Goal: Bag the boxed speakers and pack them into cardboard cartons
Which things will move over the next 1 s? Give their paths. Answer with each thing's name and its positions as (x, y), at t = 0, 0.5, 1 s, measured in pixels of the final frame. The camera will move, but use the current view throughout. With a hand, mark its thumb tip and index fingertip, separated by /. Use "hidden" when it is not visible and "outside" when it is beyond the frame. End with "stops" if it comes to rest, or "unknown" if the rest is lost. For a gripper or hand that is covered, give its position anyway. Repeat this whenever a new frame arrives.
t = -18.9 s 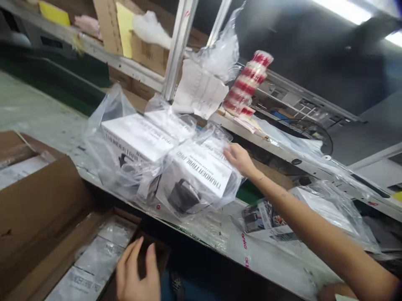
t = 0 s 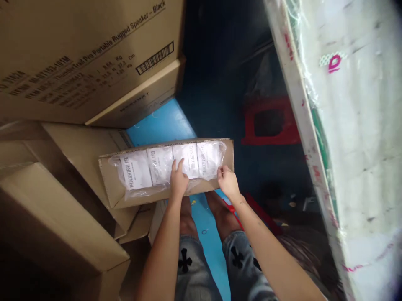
left hand: (181, 175)/(181, 161) (171, 166)/(171, 170) (108, 175)/(108, 180)
right hand: (221, 170)/(219, 169) (186, 167)/(187, 170) (221, 161)/(224, 163)

